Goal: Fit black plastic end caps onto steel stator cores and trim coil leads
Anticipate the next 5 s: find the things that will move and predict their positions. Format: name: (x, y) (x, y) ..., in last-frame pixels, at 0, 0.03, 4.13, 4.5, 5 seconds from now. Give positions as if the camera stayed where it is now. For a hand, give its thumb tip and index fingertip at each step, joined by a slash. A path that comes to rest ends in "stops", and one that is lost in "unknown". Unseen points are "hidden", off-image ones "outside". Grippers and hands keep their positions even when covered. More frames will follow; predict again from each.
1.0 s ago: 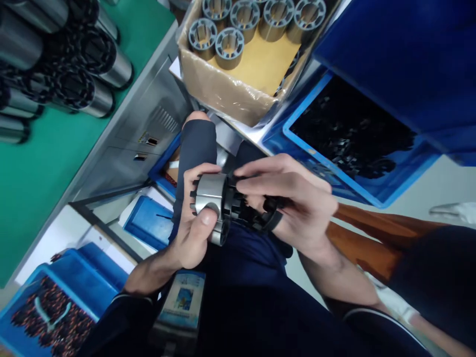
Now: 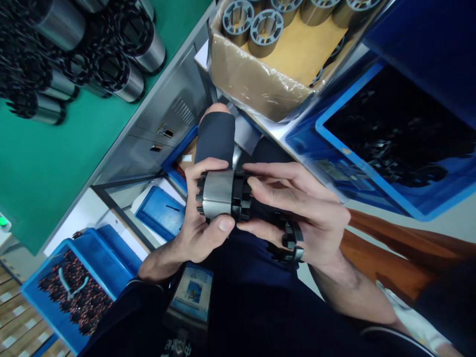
steel stator core: (219, 194) (219, 195) (58, 101) stops
steel stator core: (286, 7) (286, 7) (286, 7) (286, 7) outside
black plastic end cap: (242, 196) (243, 198) (52, 91) (42, 89) (42, 89)

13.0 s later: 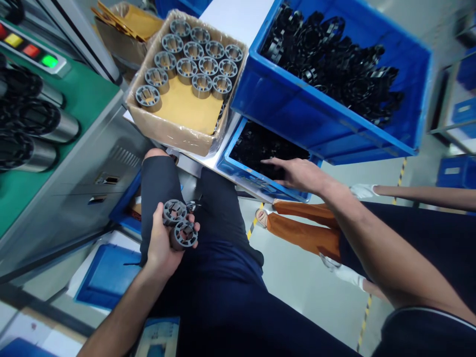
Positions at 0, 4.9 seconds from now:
steel stator core: (175, 213) (78, 257)
steel stator core: (184, 235) (118, 280)
black plastic end cap: (274, 171) (104, 239)
left hand: (164, 202)/(185, 206) (51, 287)/(116, 221)
right hand: (272, 178)/(262, 161) (159, 277)/(132, 239)

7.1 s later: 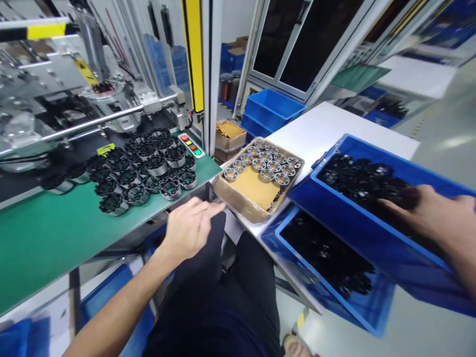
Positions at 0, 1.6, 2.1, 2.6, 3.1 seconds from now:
steel stator core: (231, 175) (230, 252) (218, 259) (220, 264) (219, 257)
steel stator core: (239, 166) (238, 293) (227, 299) (227, 299) (223, 296)
black plastic end cap: hidden (250, 263) (238, 264) (239, 268) (232, 261)
black plastic end cap: hidden hidden (263, 282) (263, 287) (255, 278)
left hand: (207, 214)/(222, 207) (229, 260)/(246, 245) (221, 269)/(229, 239) (227, 280)/(229, 242) (216, 266)/(229, 246)
right hand: (382, 195)/(396, 196) (255, 256)/(253, 258) (230, 282)/(236, 256) (231, 293)/(244, 260) (232, 288)/(240, 253)

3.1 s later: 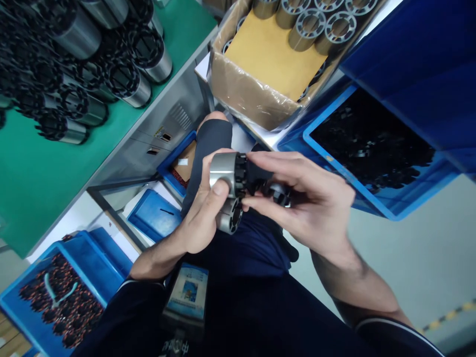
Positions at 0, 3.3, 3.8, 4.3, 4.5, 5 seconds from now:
steel stator core: (223, 174) (221, 183) (234, 181) (251, 178) (240, 178) (222, 182)
steel stator core: (229, 215) (229, 214) (242, 211) (260, 208) (255, 213) (232, 214)
black plastic end cap: (240, 175) hidden hidden hidden (231, 174) (209, 180)
black plastic end cap: hidden hidden hidden (359, 160) (277, 176) (244, 183)
black plastic end cap: hidden hidden hidden (359, 185) (296, 214) (259, 216)
left hand: (216, 183)/(235, 158) (206, 169)/(235, 164) unknown
right hand: (242, 205)/(254, 160) (243, 202)/(251, 180) (367, 152)/(353, 139) (341, 173)/(363, 143) (267, 206)/(295, 178) (240, 205)/(246, 177)

